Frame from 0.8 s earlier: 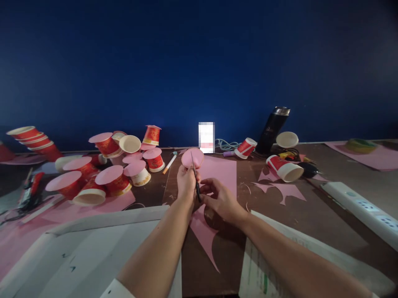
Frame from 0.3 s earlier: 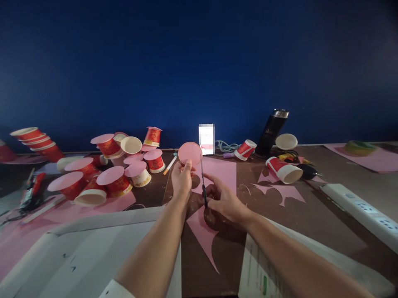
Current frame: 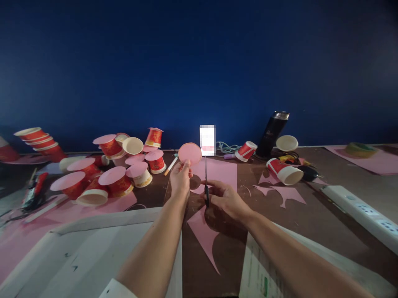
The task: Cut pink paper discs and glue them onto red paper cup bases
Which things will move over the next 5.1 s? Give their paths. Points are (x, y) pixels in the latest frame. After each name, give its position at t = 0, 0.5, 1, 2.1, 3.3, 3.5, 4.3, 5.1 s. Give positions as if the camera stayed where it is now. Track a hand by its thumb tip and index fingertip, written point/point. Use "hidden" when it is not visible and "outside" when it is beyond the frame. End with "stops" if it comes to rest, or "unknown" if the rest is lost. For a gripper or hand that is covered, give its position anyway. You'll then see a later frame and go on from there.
pink paper disc: (190, 155) (190, 155) (202, 159) (202, 159) (200, 160) (197, 164) (202, 171) (210, 183)
black-handled scissors: (206, 187) (205, 188) (210, 184) (210, 184) (209, 185) (207, 187) (231, 182) (233, 188)
left hand: (190, 159)/(189, 166) (191, 158)/(189, 164) (201, 164)/(200, 169) (201, 165)/(199, 169) (199, 162)/(197, 170) (196, 163)/(193, 169) (201, 169)/(198, 176) (209, 184)/(208, 186)
right hand: (205, 197)/(200, 182) (203, 197)/(199, 188) (207, 190)/(203, 182) (205, 189)/(202, 182) (207, 190)/(202, 183) (207, 192)/(201, 185) (234, 189)/(235, 186) (240, 192)/(237, 187)

